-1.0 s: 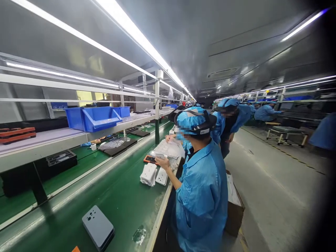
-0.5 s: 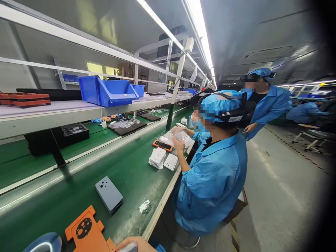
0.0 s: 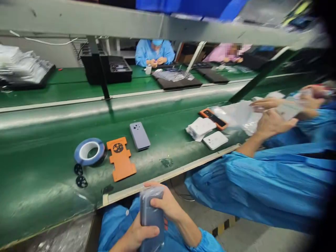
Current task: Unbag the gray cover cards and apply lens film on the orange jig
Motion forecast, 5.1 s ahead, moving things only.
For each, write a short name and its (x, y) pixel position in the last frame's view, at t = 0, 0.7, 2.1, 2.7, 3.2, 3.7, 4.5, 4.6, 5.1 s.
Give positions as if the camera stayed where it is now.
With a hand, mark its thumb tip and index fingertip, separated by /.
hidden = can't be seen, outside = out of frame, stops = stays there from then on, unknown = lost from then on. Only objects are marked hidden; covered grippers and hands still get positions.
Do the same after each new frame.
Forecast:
stack of bagged gray covers: (152, 218) (150, 218) (160, 167) (157, 163) (154, 156) (154, 156) (158, 187) (156, 195) (144, 207)
gray cover card: hidden hidden hidden hidden hidden hidden (159, 189) (157, 197) (150, 214)
left hand: (159, 234)/(162, 218) (158, 225)/(161, 214) (162, 175)/(159, 161) (156, 171)/(152, 157) (153, 164)/(150, 154) (151, 163)/(148, 154) (161, 186)/(159, 178) (160, 193)/(159, 184) (147, 207)/(148, 194)
right hand: (148, 203)/(145, 189) (156, 201)/(148, 188) (174, 162)/(168, 153) (170, 160)/(156, 160) (168, 158)/(154, 156) (163, 159)/(152, 155) (156, 167)/(155, 158) (156, 174)/(156, 161) (153, 185)/(154, 183)

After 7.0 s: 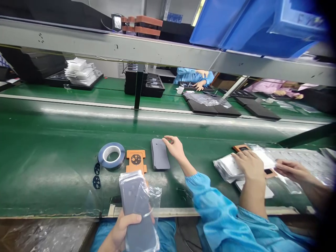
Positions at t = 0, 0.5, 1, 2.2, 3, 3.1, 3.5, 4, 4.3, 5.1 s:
stack of bagged gray covers: (138, 211) (138, 211) (142, 224) (145, 230) (147, 231) (146, 231) (145, 233) (145, 229) (143, 222) (140, 203)
gray cover card: hidden (139, 213) (146, 226) (148, 237) (149, 240) (149, 240) (147, 243) (150, 236) (147, 229) (165, 154)
clear plastic bags: (149, 213) (168, 209) (167, 215) (182, 231) (188, 236) (189, 239) (186, 233) (186, 222) (184, 219) (178, 146)
left hand: (141, 216)/(148, 210) (139, 210)/(148, 206) (145, 226)/(143, 209) (151, 236)/(149, 215) (151, 239)/(147, 214) (151, 238)/(147, 215) (151, 243)/(149, 217) (152, 238)/(151, 221) (150, 228)/(149, 212) unknown
right hand: (164, 142)/(163, 140) (168, 191)/(163, 192) (150, 205)/(157, 209) (159, 210)/(159, 208) (166, 213)/(169, 225) (164, 209)/(168, 222) (164, 213)/(162, 213) (160, 202)/(161, 203) (158, 210)/(158, 202) (162, 140)/(161, 138)

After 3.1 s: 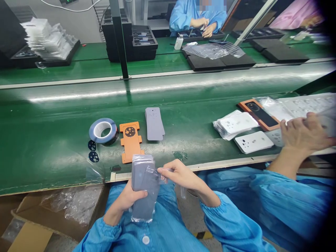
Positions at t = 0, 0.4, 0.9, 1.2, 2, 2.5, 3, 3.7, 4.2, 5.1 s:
stack of bagged gray covers: (143, 188) (143, 189) (142, 187) (139, 182) (135, 169) (132, 160) (138, 161) (147, 163) (146, 160) (131, 165)
gray cover card: (146, 194) (145, 196) (147, 191) (143, 186) (158, 120) (154, 122) (154, 119) stops
gray cover card: hidden hidden hidden hidden hidden hidden hidden (155, 150) (158, 145) (115, 152)
clear plastic bags: (181, 189) (179, 185) (178, 177) (177, 175) (171, 109) (160, 131) (162, 129) (179, 148) (175, 155) hidden
left hand: (147, 193)/(145, 176) (148, 196)/(146, 178) (148, 192)/(148, 180) (145, 186)/(146, 174) unknown
right hand: (158, 169)/(162, 179) (158, 173)/(157, 173) (154, 165)/(156, 165) (152, 171)/(152, 165) (154, 107)/(153, 106) (155, 140)/(153, 122) (155, 137)/(153, 126) (170, 136)/(166, 137) (155, 150)/(157, 145) (142, 148)/(141, 148)

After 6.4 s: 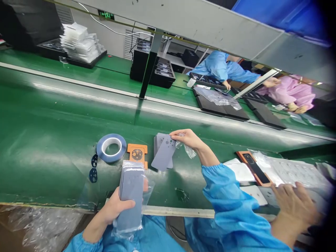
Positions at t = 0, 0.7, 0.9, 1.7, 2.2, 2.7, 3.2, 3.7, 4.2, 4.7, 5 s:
stack of bagged gray covers: (131, 197) (136, 195) (136, 195) (137, 197) (135, 197) (136, 194) (132, 195) (136, 194) (138, 199) (137, 197) (136, 196)
gray cover card: hidden hidden (137, 197) (141, 202) (141, 203) (153, 180) (167, 151) stops
clear plastic bags: (187, 148) (177, 193) (161, 189) (157, 191) (158, 196) (175, 171) (175, 144) (167, 186) (173, 196) (155, 201) (153, 200)
left hand: (137, 204)/(140, 184) (142, 200)/(143, 185) (139, 194)/(141, 185) (143, 202)/(141, 191) (144, 201)/(143, 190) (143, 201)/(141, 189) (139, 200)/(139, 184) (142, 201)/(142, 186) (140, 204)/(136, 190) (143, 203)/(141, 192) (143, 201)/(140, 192)
right hand: (171, 138)/(169, 137) (150, 179)/(149, 170) (159, 175)/(152, 175) (153, 179)/(148, 177) (152, 179)/(151, 181) (163, 160)/(163, 158) (168, 134)/(166, 134) (158, 174)/(155, 166) (169, 172)/(159, 170) (153, 178)/(149, 175) (152, 177)/(149, 177)

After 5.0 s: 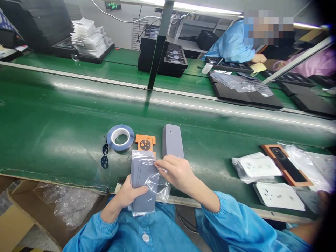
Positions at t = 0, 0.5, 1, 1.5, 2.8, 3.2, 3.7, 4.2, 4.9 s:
gray cover card: (145, 185) (147, 187) (153, 185) (175, 139) stops
gray cover card: hidden hidden hidden (147, 190) (148, 192) (146, 192) (146, 191) (153, 188) (156, 178)
clear plastic bags: (160, 186) (163, 193) (177, 179) (190, 139) (178, 182) (175, 180) (173, 186) (185, 183) (182, 177)
left hand: (150, 187)/(148, 179) (150, 189)/(148, 179) (153, 189)/(152, 177) (148, 186)/(146, 174) (150, 188)/(149, 175) (151, 186)/(149, 174) (152, 188)/(149, 176) (155, 189)/(154, 174) (152, 185)/(151, 170)
right hand: (159, 166)/(156, 165) (157, 168)/(155, 164) (162, 162)/(160, 164) (183, 124)/(179, 124) (178, 163)/(170, 157) (161, 170)/(155, 168) (159, 173)/(157, 171) (168, 165)/(168, 166) (167, 159)/(165, 160)

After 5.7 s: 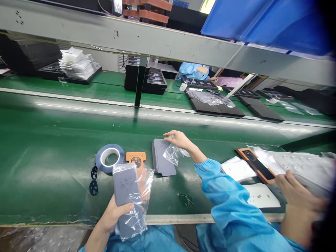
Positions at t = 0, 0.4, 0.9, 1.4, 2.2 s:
stack of bagged gray covers: (129, 201) (138, 204) (138, 212) (137, 216) (135, 210)
clear plastic bags: (174, 153) (185, 189) (171, 201) (152, 202) (146, 206)
left hand: (135, 205)/(137, 195) (144, 212)/(146, 194) (138, 212)/(140, 197) (142, 216)/(139, 201) (142, 212)/(141, 201)
right hand: (165, 139)/(164, 137) (173, 170)/(172, 162) (174, 190)/(176, 189) (155, 192)/(150, 191) (152, 189)/(146, 188)

